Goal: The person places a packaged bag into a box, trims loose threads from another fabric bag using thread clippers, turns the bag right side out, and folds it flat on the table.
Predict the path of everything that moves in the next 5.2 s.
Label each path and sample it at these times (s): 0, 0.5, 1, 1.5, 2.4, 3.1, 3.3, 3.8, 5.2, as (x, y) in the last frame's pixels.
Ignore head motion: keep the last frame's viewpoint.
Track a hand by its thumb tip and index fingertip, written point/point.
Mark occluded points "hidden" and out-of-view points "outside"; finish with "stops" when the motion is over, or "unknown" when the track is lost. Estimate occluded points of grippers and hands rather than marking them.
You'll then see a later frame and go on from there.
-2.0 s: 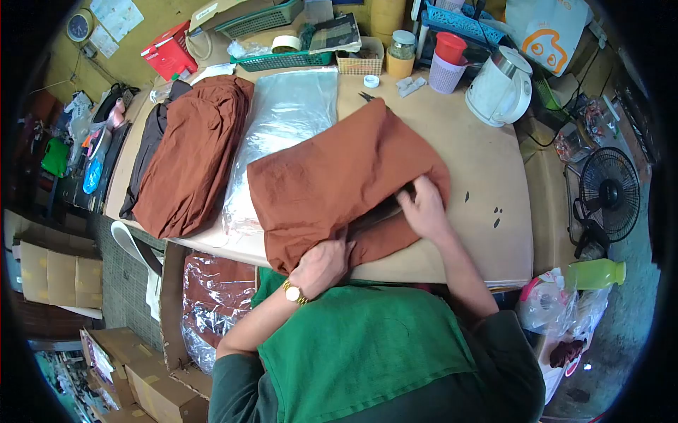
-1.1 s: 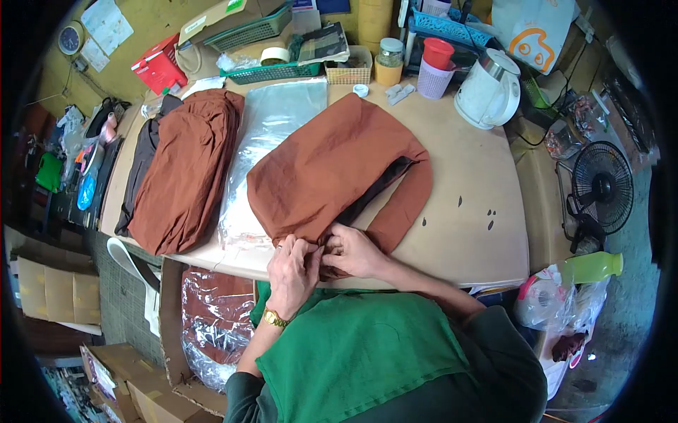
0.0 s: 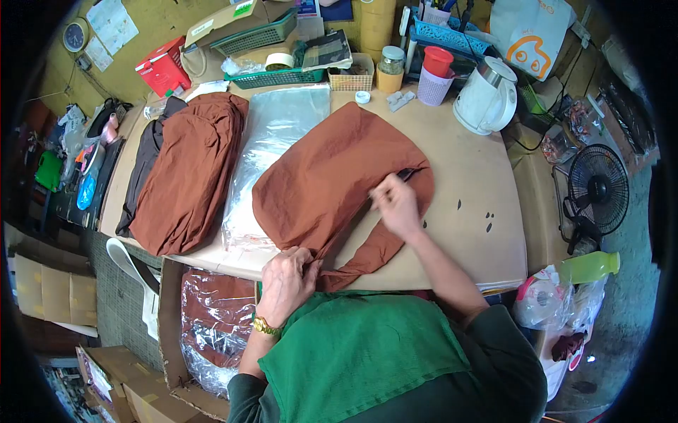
rust-brown fabric shoulder bag: (337, 182) (350, 202) (334, 179) (333, 180) (347, 171) (345, 181) (345, 181) (345, 186) (342, 186)
left hand: (318, 264)/(308, 264) (265, 227)/(244, 203) (224, 139)/(230, 159) (254, 121)/(250, 131) (308, 238)/(298, 234) (366, 247)/(354, 242) (367, 247)/(354, 243) (342, 234)/(336, 218) (340, 226)/(333, 221)
right hand: (376, 191)/(380, 195) (444, 174)/(451, 170) (482, 120)/(476, 124) (385, 234)/(388, 219) (420, 207)/(428, 209) (390, 227)/(394, 216) (373, 254)/(383, 248) (373, 233)/(370, 209) (381, 191)/(382, 192)

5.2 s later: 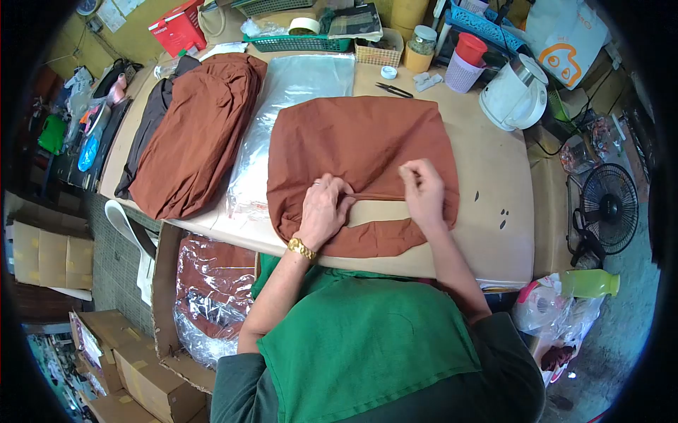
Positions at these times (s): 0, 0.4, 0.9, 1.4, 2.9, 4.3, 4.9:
rust-brown fabric shoulder bag: (361, 161) (361, 163) (346, 149) (336, 151) (367, 153) (381, 148) (384, 141)
left hand: (355, 202)/(349, 196) (378, 248)/(374, 238) (407, 191)/(386, 187) (390, 175)/(373, 187) (371, 230)/(345, 217) (363, 247)/(354, 223) (387, 230)/(365, 220)
right hand: (403, 171)/(404, 172) (453, 171)/(455, 180) (431, 160)/(423, 172) (417, 191)/(404, 196) (426, 159)/(432, 151) (442, 166)/(445, 166) (399, 217)/(386, 206)

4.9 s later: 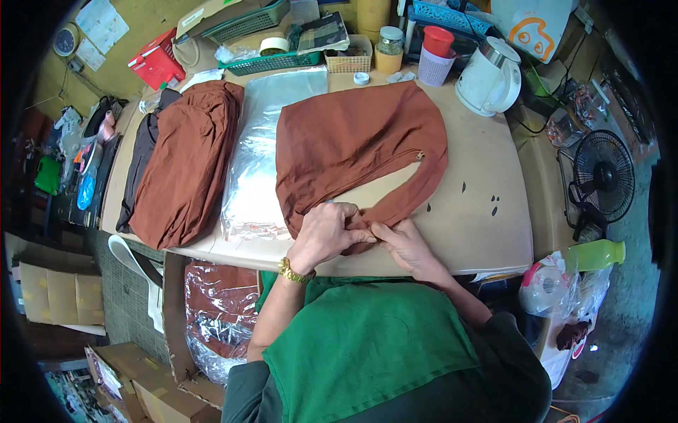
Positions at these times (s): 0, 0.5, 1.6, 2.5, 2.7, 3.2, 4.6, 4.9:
rust-brown fabric shoulder bag: (358, 148) (359, 152) (351, 140) (364, 144) (365, 144) (366, 143) (359, 176) (367, 163)
left hand: (372, 234)/(349, 227) (369, 229)/(352, 227) (295, 179)/(323, 171) (333, 202)/(346, 200) (321, 203)/(344, 195) (323, 205)/(340, 197) (282, 128)/(282, 134) (309, 148)/(302, 124)
right hand: (382, 219)/(370, 211) (414, 196)/(407, 191) (395, 195)/(402, 199) (354, 201)/(358, 191) (345, 201)/(348, 194) (351, 196)/(356, 194) (429, 113)/(426, 114) (422, 96)/(421, 89)

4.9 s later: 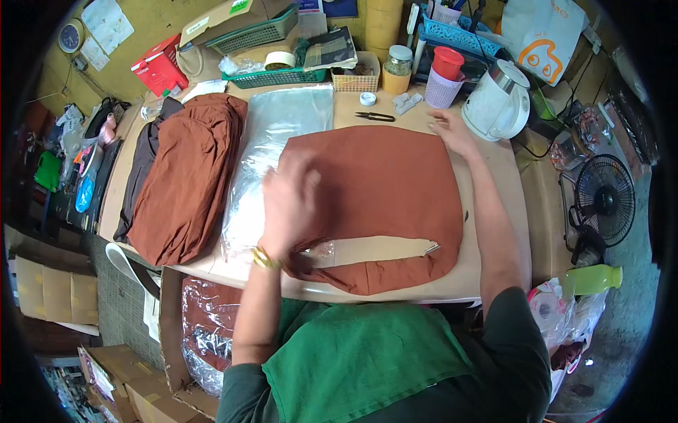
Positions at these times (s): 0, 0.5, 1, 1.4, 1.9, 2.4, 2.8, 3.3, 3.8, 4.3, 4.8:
rust-brown fabric shoulder bag: (373, 196) (363, 199) (360, 217) (364, 211) (353, 154) (350, 211) (349, 210) (342, 210) (355, 220) (359, 221) (366, 236)
small grey cloth rag: (407, 102) (403, 99) (366, 209) (396, 201) (460, 182) (421, 136) (416, 176) (416, 176) (416, 176) (416, 176) (420, 195)
left hand: (314, 178)/(307, 153) (349, 222)/(343, 192) (349, 233)/(345, 204) (305, 152)/(293, 139) (257, 211)/(264, 201) (288, 257)/(273, 233) (276, 248)/(278, 243) (265, 236)/(259, 237) (265, 235)/(259, 230) (263, 238)/(258, 228) (301, 270)/(278, 243)
right hand: (430, 122)/(429, 113) (413, 103)/(416, 104) (393, 201)/(386, 195) (435, 165)/(435, 158) (477, 189)/(471, 181) (420, 139)/(419, 133) (443, 218)/(442, 216) (435, 238)/(431, 219) (448, 192)/(446, 195) (437, 239)/(450, 223) (414, 190)/(415, 182)

